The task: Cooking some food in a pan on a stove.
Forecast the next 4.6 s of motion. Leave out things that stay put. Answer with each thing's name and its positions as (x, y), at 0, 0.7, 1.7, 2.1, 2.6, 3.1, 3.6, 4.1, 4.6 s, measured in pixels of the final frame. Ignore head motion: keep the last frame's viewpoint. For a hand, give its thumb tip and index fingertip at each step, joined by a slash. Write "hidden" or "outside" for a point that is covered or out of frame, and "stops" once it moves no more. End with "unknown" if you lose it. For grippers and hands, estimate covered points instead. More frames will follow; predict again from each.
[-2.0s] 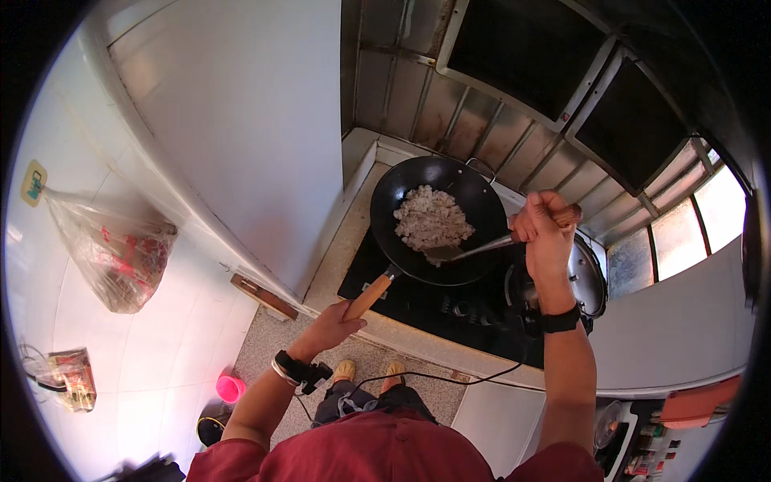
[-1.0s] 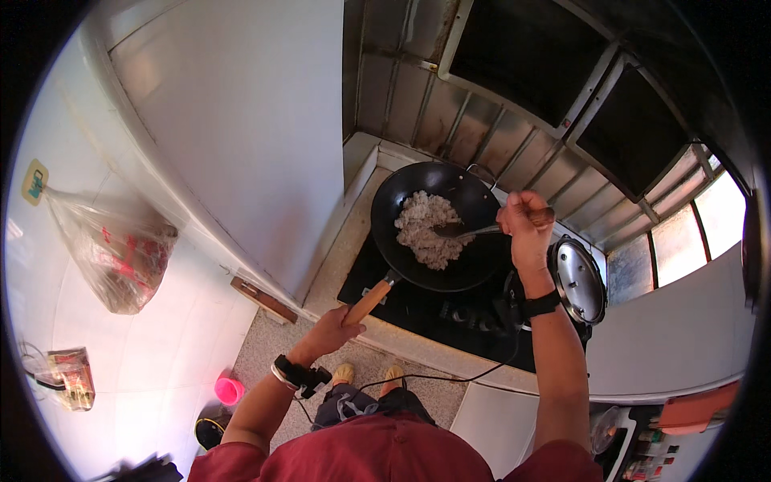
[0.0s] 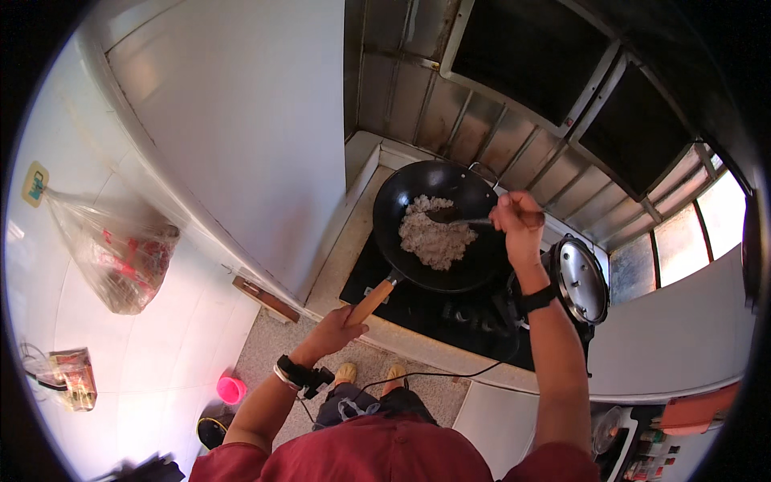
metal spatula with wooden handle: (479, 221) (496, 241) (461, 260) (459, 303) stops
grey cabinet door: (496, 427) (496, 427) (496, 427) (496, 427) (496, 427) (496, 427) (499, 433) (485, 427) (490, 399)
left hand: (367, 329)/(359, 322) (367, 330)/(358, 324) (364, 328)/(358, 323) (338, 310)/(341, 318) (314, 366)/(318, 363) (412, 401)/(417, 393) (426, 400)/(437, 395) (444, 444)/(451, 437) (472, 468)/(475, 459)
right hand: (505, 198)/(502, 204) (519, 209)/(517, 219) (474, 276)/(480, 272) (466, 364)/(486, 343) (493, 462)/(493, 464) (494, 478)/(499, 479) (496, 477)/(504, 480) (434, 462)/(439, 452) outside

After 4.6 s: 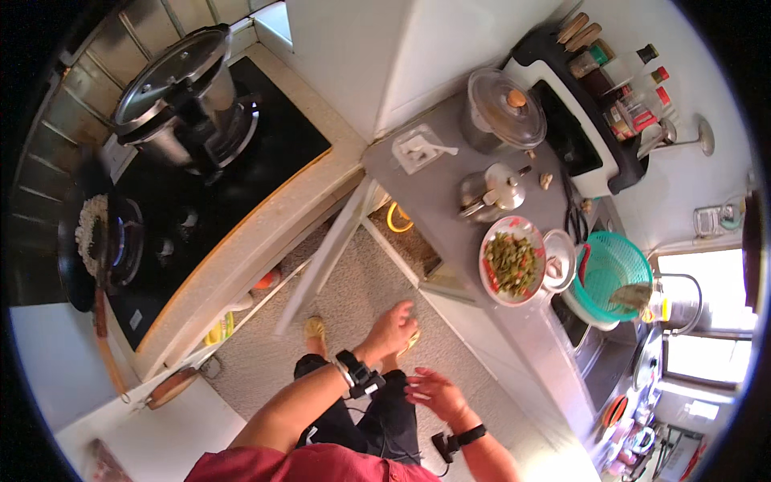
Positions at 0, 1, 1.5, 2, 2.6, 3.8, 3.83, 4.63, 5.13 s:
grey cabinet door: (328, 255) (328, 255) (328, 255) (328, 255) (328, 255) (328, 255) (328, 255) (323, 237) (363, 265)
left hand: (415, 321)/(410, 305) (443, 242)/(442, 229) (442, 243)/(442, 230) (444, 243)/(443, 229) (446, 243)/(446, 229) (438, 256)/(438, 239) (431, 261)/(430, 243) (177, 257)/(154, 247) (181, 235)/(180, 229)
right hand: (420, 383)/(416, 368) (435, 363)/(434, 357) (444, 351)/(442, 348) (446, 350)/(443, 348) (446, 350)/(443, 350) (449, 352)/(445, 344) (450, 350)/(445, 342) (298, 305)/(272, 289) (401, 338)/(385, 324)

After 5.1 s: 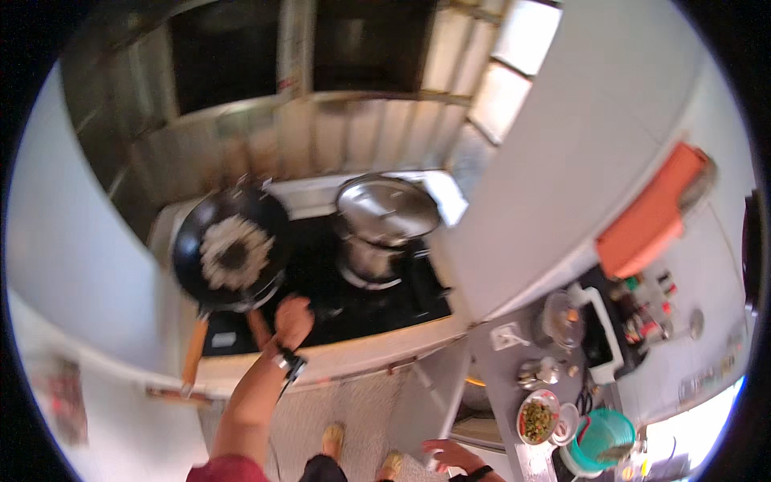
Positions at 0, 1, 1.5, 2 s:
grey cabinet door: (431, 398) (476, 417) stops
plate of chopped green and red peppers: (537, 417) (537, 417) (537, 417) (545, 441)
black stove knob: (298, 308) (319, 329) stops
left hand: (305, 310)/(305, 305) (318, 435)/(316, 435) (365, 450)/(370, 433) (360, 445)/(365, 428)
right hand: (434, 456)/(423, 445) (480, 456)/(477, 454) (514, 437)/(511, 434) (520, 462)/(519, 461)

